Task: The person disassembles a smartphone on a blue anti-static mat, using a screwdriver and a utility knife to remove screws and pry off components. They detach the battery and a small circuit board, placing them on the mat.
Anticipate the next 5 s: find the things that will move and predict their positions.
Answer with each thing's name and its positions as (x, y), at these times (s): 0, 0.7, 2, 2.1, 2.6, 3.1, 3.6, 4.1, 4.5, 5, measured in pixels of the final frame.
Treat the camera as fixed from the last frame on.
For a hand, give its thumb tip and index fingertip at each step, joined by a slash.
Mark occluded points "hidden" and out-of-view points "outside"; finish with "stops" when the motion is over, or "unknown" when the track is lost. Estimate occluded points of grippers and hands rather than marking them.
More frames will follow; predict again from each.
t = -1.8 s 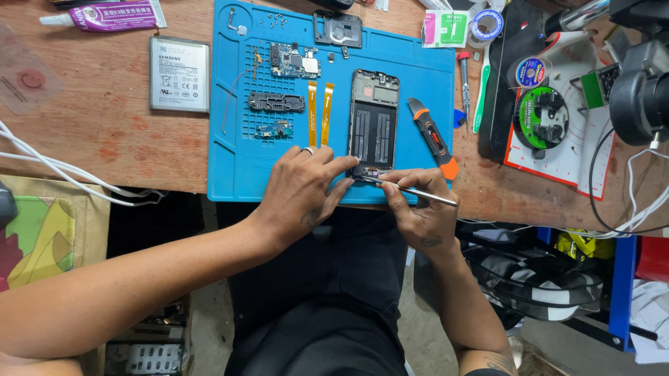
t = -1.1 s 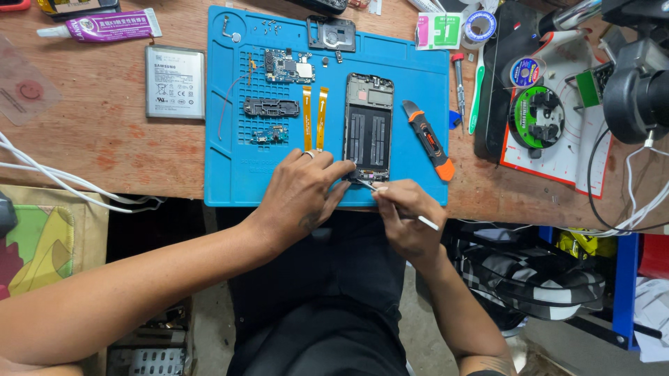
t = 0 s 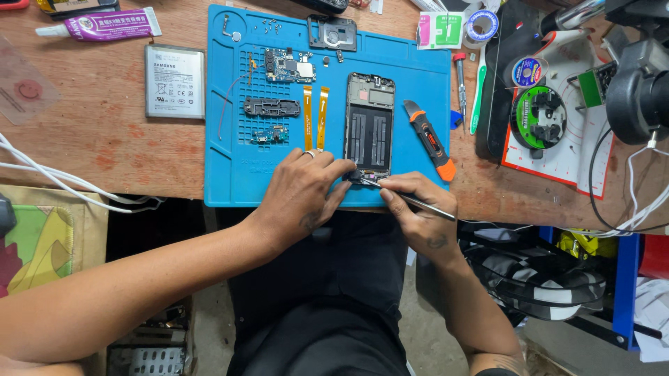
metal tweezers: (410, 200) (415, 176) (413, 189) (414, 186) (411, 189) (405, 189) (399, 176) (396, 176) (396, 175) (394, 171)
right hand: (385, 193)/(383, 182) (383, 178)/(383, 172) (382, 188)/(380, 176) (383, 187)/(381, 175) (385, 189)/(398, 184) (403, 194)/(392, 182) (410, 183)/(409, 171) (415, 185)/(400, 173) (413, 185)/(401, 171) (421, 181)/(398, 167)

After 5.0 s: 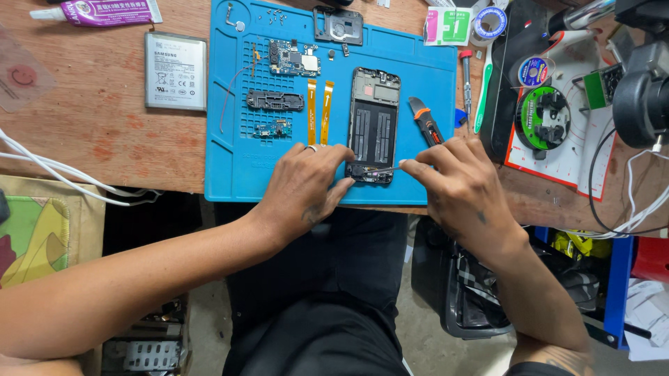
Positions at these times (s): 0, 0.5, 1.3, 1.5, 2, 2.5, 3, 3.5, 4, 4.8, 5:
small black square speaker module: (355, 170) (355, 170) (355, 170) (354, 172) (354, 172) (354, 172) (352, 166) (322, 101) (267, 145) (257, 141) (265, 144)
left hand: (351, 182)/(349, 161) (353, 183)/(349, 165) (355, 184)/(351, 164) (359, 181)/(357, 164) (360, 181)/(356, 168) (358, 181)/(356, 168) (357, 174)/(357, 161) (328, 109)/(317, 91) (272, 154)/(268, 140) (263, 150)/(264, 136) (268, 153)/(267, 131)
right hand: (429, 178)/(406, 163) (423, 178)/(408, 167) (410, 177)/(403, 170) (409, 178)/(403, 169) (410, 177)/(407, 167) (408, 175)/(407, 166) (410, 174)/(407, 164) (407, 172)/(407, 161) (406, 171)/(405, 160) (408, 171)/(408, 161) (412, 171)/(414, 159)

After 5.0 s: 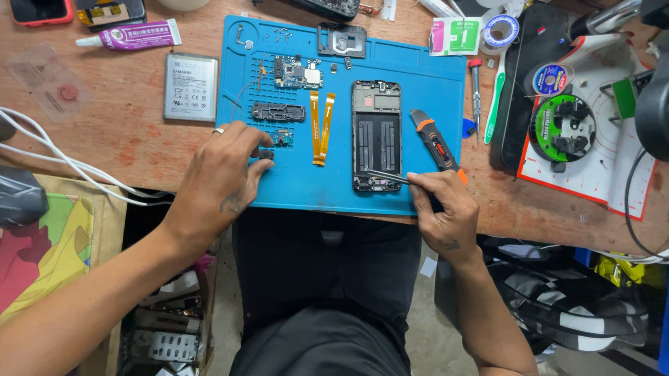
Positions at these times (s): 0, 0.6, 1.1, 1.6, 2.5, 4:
black smartphone frame with screen: (376, 136) (375, 136) (371, 135) (367, 130) (365, 136) (367, 160)
metal tweezers: (403, 180) (418, 150) (403, 155) (437, 127) (416, 147) (416, 147)
left hand: (269, 163)/(269, 143) (382, 190)/(348, 135) (374, 156)/(352, 127) (364, 154)/(366, 134) (363, 160)/(350, 122) (349, 163)/(352, 194)
right hand: (413, 185)/(414, 174) (421, 179)/(415, 165) (409, 181)/(403, 170) (435, 164)/(434, 146) (384, 201)/(403, 187) (360, 232)/(380, 204)

